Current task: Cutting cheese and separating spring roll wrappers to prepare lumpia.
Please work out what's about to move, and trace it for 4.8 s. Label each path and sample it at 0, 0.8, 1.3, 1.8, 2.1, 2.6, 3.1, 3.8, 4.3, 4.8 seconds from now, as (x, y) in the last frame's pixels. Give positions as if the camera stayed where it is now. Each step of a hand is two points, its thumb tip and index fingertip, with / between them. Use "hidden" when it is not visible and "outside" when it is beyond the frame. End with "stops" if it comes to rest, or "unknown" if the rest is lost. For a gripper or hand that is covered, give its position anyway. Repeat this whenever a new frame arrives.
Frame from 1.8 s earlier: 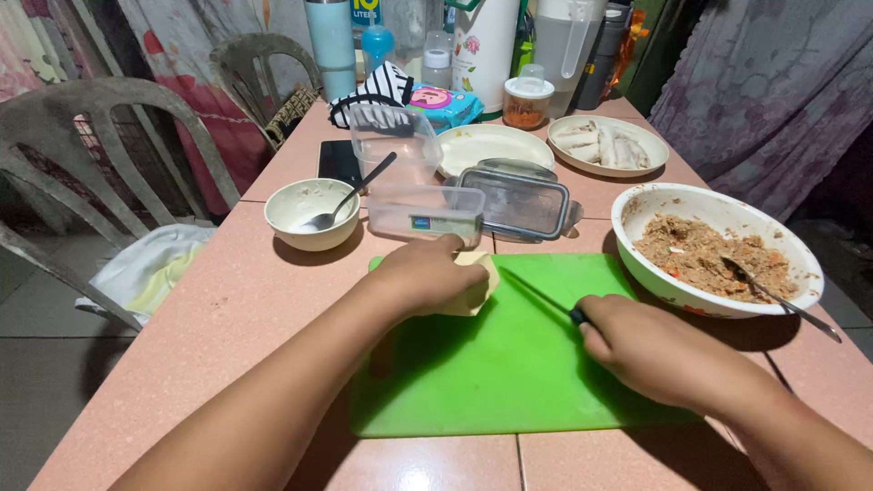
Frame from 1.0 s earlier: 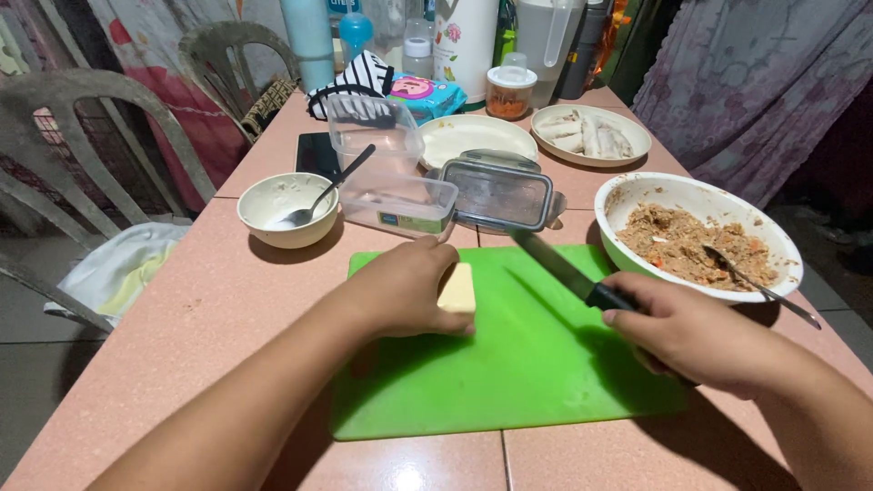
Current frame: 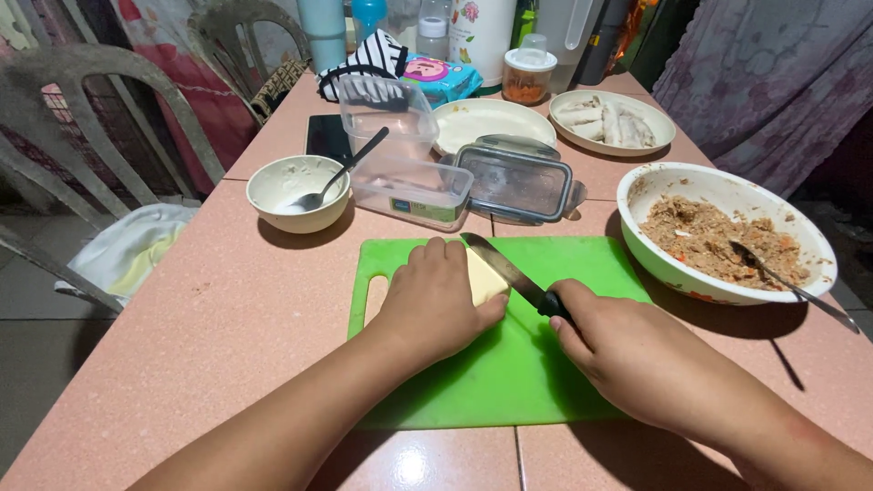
black-handled kitchen knife: (532, 292) (529, 291) (524, 298) (522, 307) (519, 311) (518, 318) (517, 317) (549, 301) (554, 303) (541, 289)
block of yellow cheese: (480, 278) (479, 281) (479, 282) (479, 283) (480, 283) (480, 281) (481, 280) (495, 293) (486, 287) (478, 282)
cheese slice: hidden hidden hidden hidden hidden hidden hidden (535, 267) (554, 278) (528, 279)
left hand: (500, 302)/(453, 260) (499, 304)/(454, 260) (499, 308)/(453, 263) (498, 307)/(453, 264) (498, 308)/(453, 265) (498, 305)/(452, 265) (500, 302)/(453, 264) (545, 317)/(519, 237) (568, 292)/(537, 258) (500, 312)/(447, 258)
right hand: (546, 327)/(563, 311) (552, 327)/(575, 320) (548, 336)/(563, 321) (544, 343)/(557, 330) (542, 347)/(554, 335) (540, 352)/(549, 338) (544, 359)/(547, 338) (563, 321)/(557, 339) (564, 332)/(573, 331) (560, 330)/(589, 327)

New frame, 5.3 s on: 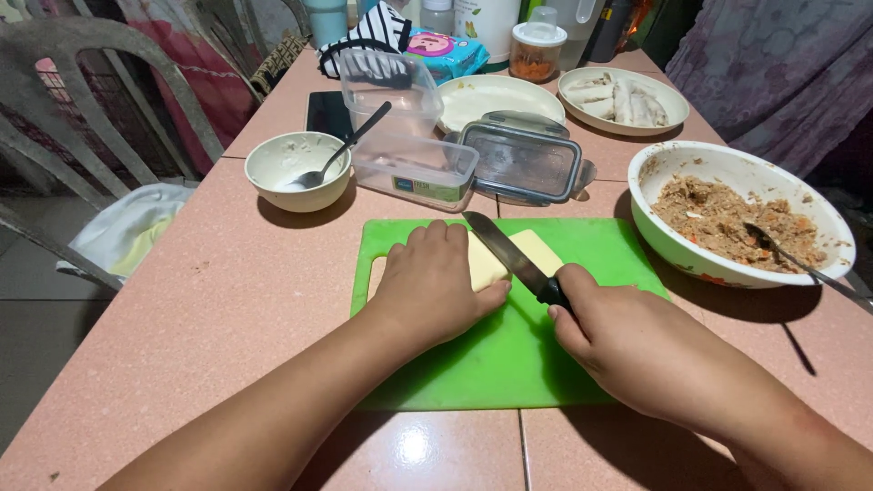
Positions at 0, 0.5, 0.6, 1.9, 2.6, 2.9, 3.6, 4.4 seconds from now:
black-handled kitchen knife: (532, 277) (530, 280) (528, 280) (517, 299) (553, 277) (555, 280) (577, 292) (629, 309)
block of yellow cheese: (482, 266) (481, 265) (481, 265) (478, 264) (475, 261) (456, 229) (446, 235) (431, 245)
cheese slice: hidden hidden hidden (493, 251) (532, 235) (531, 231) (536, 252) (542, 326)
left hand: (502, 286)/(456, 242) (501, 290)/(453, 245) (501, 290)/(454, 244) (492, 297)/(450, 244) (490, 300)/(452, 240) (470, 266)/(436, 196) (522, 255)/(521, 235) (511, 321)/(524, 316)
right hand: (551, 319)/(581, 313) (547, 319)/(574, 312) (542, 321)/(566, 308) (540, 333)/(550, 320) (571, 295)/(561, 306) (570, 302)/(555, 304) (612, 334)/(590, 288) (659, 344)/(665, 318)

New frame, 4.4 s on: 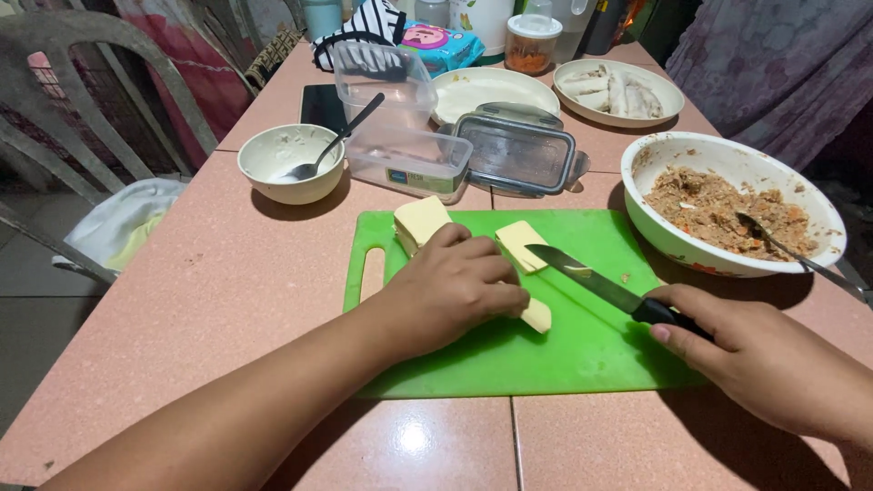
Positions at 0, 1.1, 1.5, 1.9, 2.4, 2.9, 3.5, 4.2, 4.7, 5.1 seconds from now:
black-handled kitchen knife: (622, 299) (565, 318) (565, 319) (562, 324) (561, 324) (570, 318) (563, 326) (558, 332) (569, 321) (560, 331)
cheese slice: (535, 315) (517, 321) (517, 322) (520, 322) (520, 319) (518, 321) (517, 324) (516, 328) stops
left hand: (503, 310)/(516, 305) (503, 381)/(501, 323) (503, 381)/(501, 326) (504, 380)/(502, 325) (504, 377)/(503, 322) (505, 380)/(500, 320) (503, 384)/(499, 327) (500, 383)/(496, 329) (501, 383)/(501, 331) (500, 383)/(495, 343)
right hand: (651, 333)/(657, 308) (598, 350)/(598, 327) (597, 352)/(603, 332) (596, 361)/(617, 355) (616, 371)/(622, 351) (606, 355)/(622, 342) (601, 363)/(618, 353) (596, 377)/(620, 361) (605, 367)/(634, 355) (600, 375)/(629, 361)

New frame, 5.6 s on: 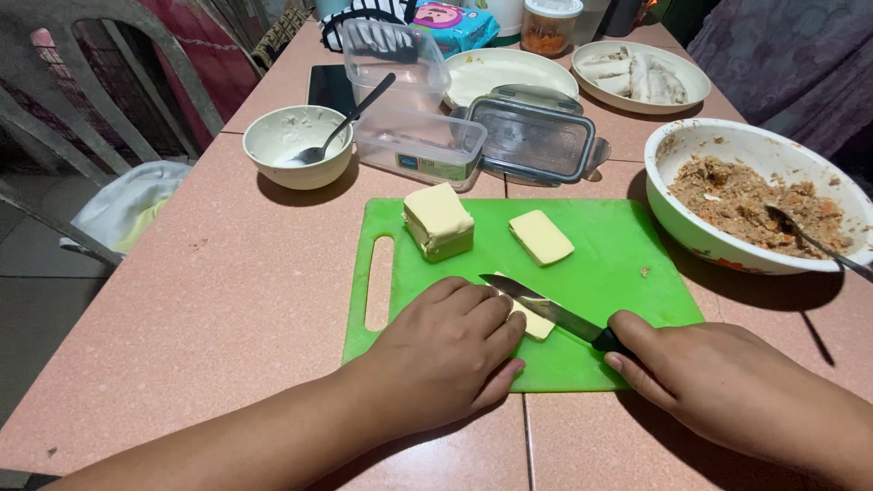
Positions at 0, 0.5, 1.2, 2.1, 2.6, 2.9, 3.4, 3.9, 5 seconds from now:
black-handled kitchen knife: (576, 325) (574, 331) (569, 326) (568, 333) (575, 320) (571, 326) (567, 333) (566, 337) (585, 309)
bunch of cheese strips: hidden (529, 290) (529, 290) (529, 290) (534, 281) (527, 287) (527, 287) (527, 287) (549, 304)
left hand: (516, 370)/(511, 328) (518, 372)/(509, 334) (516, 373)/(516, 326) (515, 372)/(509, 337) (515, 370)/(512, 331) (517, 372)/(512, 333) (516, 369)/(506, 336) (516, 369)/(503, 339) (531, 332)/(544, 274)
right hand: (615, 369)/(642, 358) (616, 379)/(642, 365) (609, 370)/(640, 363) (606, 377)/(634, 364) (624, 370)/(637, 349) (610, 368)/(637, 359) (611, 376)/(639, 369) (601, 383)/(629, 372) (638, 347)/(629, 310)

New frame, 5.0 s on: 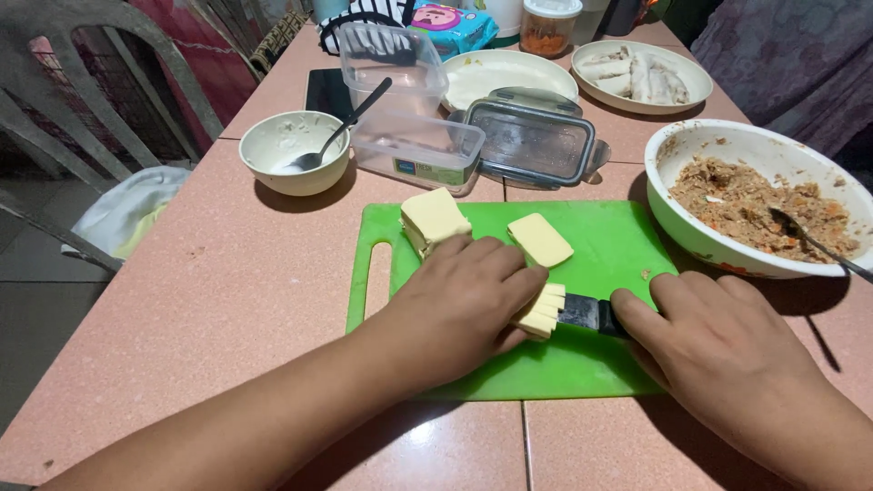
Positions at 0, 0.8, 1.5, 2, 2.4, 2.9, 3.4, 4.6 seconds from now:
black-handled kitchen knife: (582, 312) (573, 295) (574, 268) (587, 262) (621, 256) (612, 251) (616, 249) (618, 276)
cheese slice: (540, 240) (540, 240) (540, 240) (540, 240) (540, 240) (540, 240) (540, 240) (557, 268)
bunch of cheese strips: (543, 310) (533, 267) (445, 92) (441, 148) stops
thin cheese strip: (535, 331) (535, 331) (535, 331) (535, 331) (524, 320) (511, 194) hidden hidden
left hand: (528, 337)/(539, 278) (520, 289)/(515, 273) (449, 113)/(452, 102) (461, 121)/(460, 102) (510, 330)/(507, 301) (506, 213)/(512, 193) (442, 142)/(446, 138) (555, 313)/(525, 265)
right hand: (636, 350)/(626, 313) (641, 331)/(620, 291) (619, 316)/(627, 276) (629, 313)/(635, 280) (644, 299)/(666, 283) (640, 303)/(658, 285) (640, 299)/(665, 294) (642, 317)/(667, 323)

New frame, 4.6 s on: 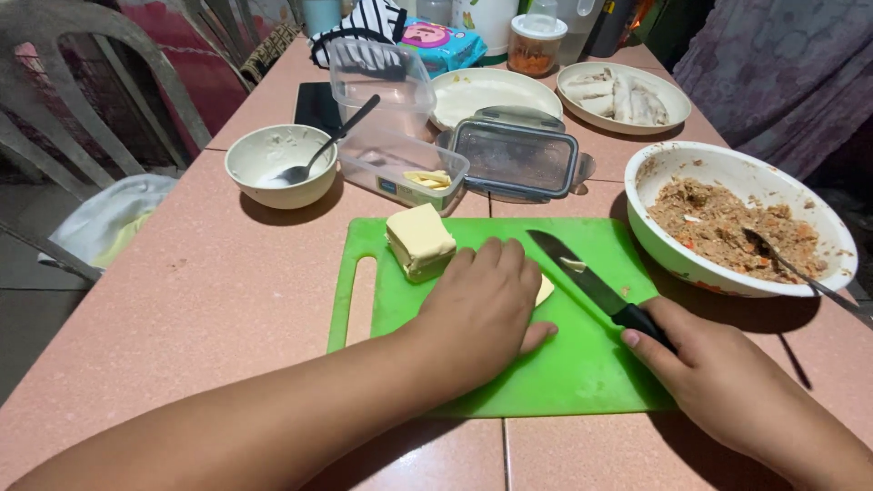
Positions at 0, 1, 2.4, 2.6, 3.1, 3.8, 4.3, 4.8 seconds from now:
black-handled kitchen knife: (603, 296) (574, 295) (576, 299) (574, 300) (580, 298) (570, 302) stops
cheese slice: (543, 288) (522, 277) (525, 281) stops
left hand: (541, 334)/(511, 285) (544, 357)/(528, 280) (539, 351)/(514, 276) stops
right hand: (626, 338)/(651, 344) (599, 334)/(619, 328) (604, 340)/(625, 332) (600, 342)/(623, 335) (630, 349)/(616, 307) (601, 347)/(618, 334) (600, 359)/(618, 341) (604, 345)/(621, 330)

